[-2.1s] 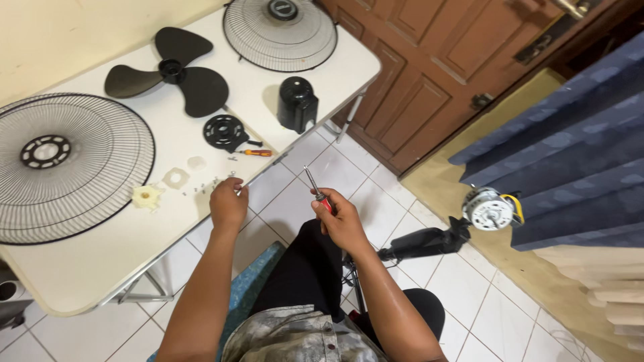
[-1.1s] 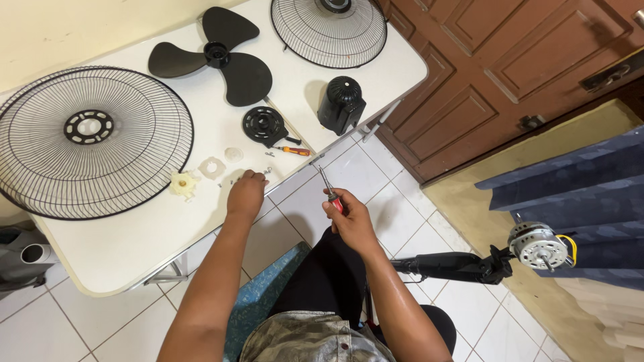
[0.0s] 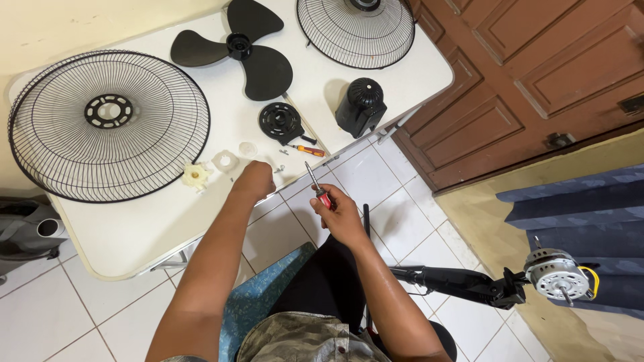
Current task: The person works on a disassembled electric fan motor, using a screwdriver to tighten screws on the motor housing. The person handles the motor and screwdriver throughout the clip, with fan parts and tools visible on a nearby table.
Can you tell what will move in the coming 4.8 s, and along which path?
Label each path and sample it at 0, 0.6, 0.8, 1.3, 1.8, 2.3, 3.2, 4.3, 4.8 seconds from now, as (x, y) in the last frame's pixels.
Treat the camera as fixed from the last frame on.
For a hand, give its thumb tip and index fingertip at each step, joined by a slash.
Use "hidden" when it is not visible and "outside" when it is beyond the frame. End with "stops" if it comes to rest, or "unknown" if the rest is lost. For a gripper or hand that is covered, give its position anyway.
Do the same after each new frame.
screwdriver with red stars-and-stripes handle: (321, 192) (312, 180) (309, 188) (322, 192) (341, 201) (351, 204) (402, 222) (518, 324) outside
small silver screw: hidden (294, 185) (294, 192) (301, 196) (315, 203) (325, 204) (376, 214) (494, 298) hidden
left hand: (269, 187)/(267, 186) (289, 185)/(291, 184) (290, 190)/(294, 190) (294, 193)/(299, 193) (312, 198)/(316, 197) (323, 195)/(324, 194) (371, 204)/(371, 203) (471, 257)/(475, 257) (506, 271)/(503, 265)
right hand: (311, 201)/(312, 189) (295, 190)/(296, 175) (291, 196)/(290, 182) (301, 199)/(308, 198) (316, 202)/(322, 203) (330, 207)/(332, 207) (380, 219)/(381, 218) (498, 307)/(498, 306) (564, 343)/(561, 340)

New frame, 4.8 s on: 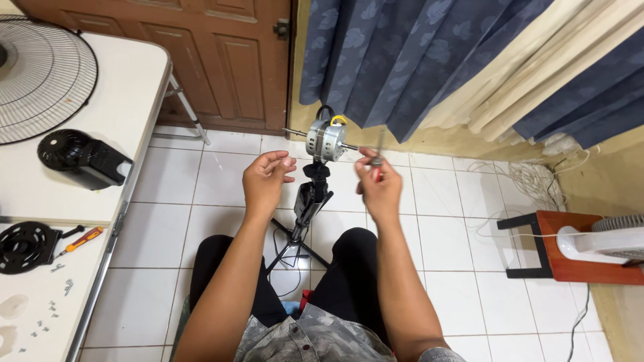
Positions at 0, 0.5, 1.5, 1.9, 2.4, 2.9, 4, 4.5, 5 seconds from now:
screwdriver with red stars-and-stripes handle: (376, 166) (343, 166) (341, 164) (338, 163) (343, 163) (344, 163) (338, 164) (335, 165) (333, 165)
left hand: (287, 160)/(287, 155) (299, 156)/(296, 154) (306, 158)/(304, 155) stops
right hand: (357, 164)/(357, 163) (326, 164)/(329, 162) (321, 156)/(323, 155) (320, 154)/(322, 154) (323, 155)/(328, 148) (324, 153)/(324, 154) (317, 156)/(324, 147) (313, 155)/(321, 145) (312, 157)/(314, 155)

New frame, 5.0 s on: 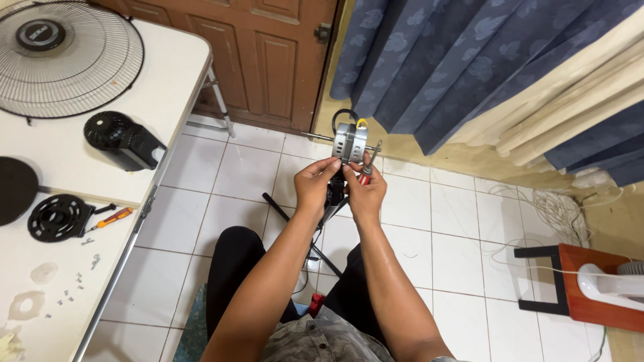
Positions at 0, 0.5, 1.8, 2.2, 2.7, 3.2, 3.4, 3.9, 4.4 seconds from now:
screwdriver with red stars-and-stripes handle: (366, 174) (362, 176) (372, 196) (374, 193) (369, 194) (368, 193) (369, 194) (373, 185) (377, 185)
right hand: (346, 164)/(348, 162) (345, 176)/(341, 163) (365, 206)/(371, 182) (373, 205)/(377, 185) (368, 205)/(370, 184) (368, 204)/(369, 183) (369, 203)/(368, 182) (376, 189)/(384, 185) (384, 199)/(393, 189)

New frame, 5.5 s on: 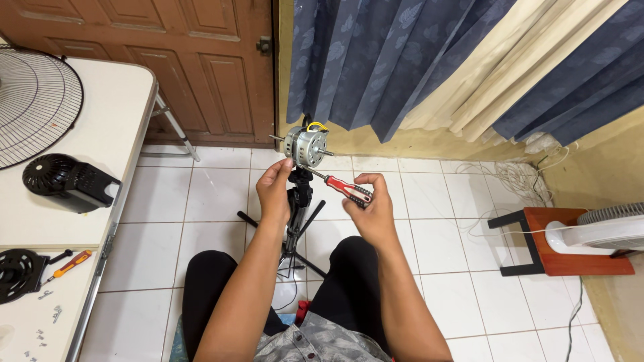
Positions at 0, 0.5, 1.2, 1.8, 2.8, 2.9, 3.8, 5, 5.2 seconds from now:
left hand: (289, 163)/(290, 161) (296, 164)/(292, 160) (288, 163)/(285, 158) (287, 164)/(290, 163) (293, 166)/(295, 167) (294, 166)/(295, 169) stops
right hand: (342, 195)/(356, 181) (348, 195)/(356, 179) (328, 197)/(344, 182) (340, 198)/(353, 186) (349, 201)/(357, 190) (348, 201)/(358, 190) (350, 207)/(367, 187) (364, 186)/(374, 192) (358, 189)/(372, 185)

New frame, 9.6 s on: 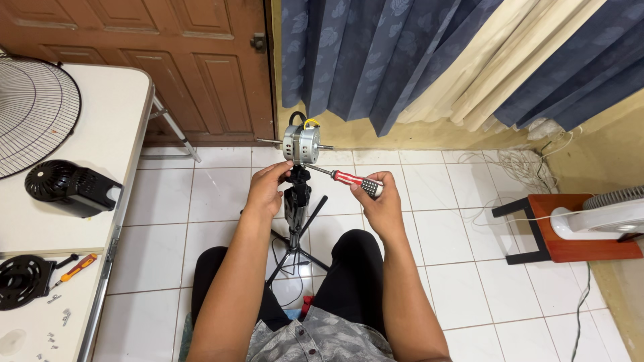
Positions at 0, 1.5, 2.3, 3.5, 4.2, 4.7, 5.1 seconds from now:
screwdriver with red stars-and-stripes handle: (342, 177) (340, 183) (342, 175) (342, 176) (343, 172) (343, 165) (343, 164)
right hand: (352, 185)/(366, 182) (348, 193)/(360, 187) (359, 179)/(364, 178) (353, 176)/(360, 185) (356, 177)/(365, 178) (360, 162)/(367, 167) (361, 160)/(368, 166)

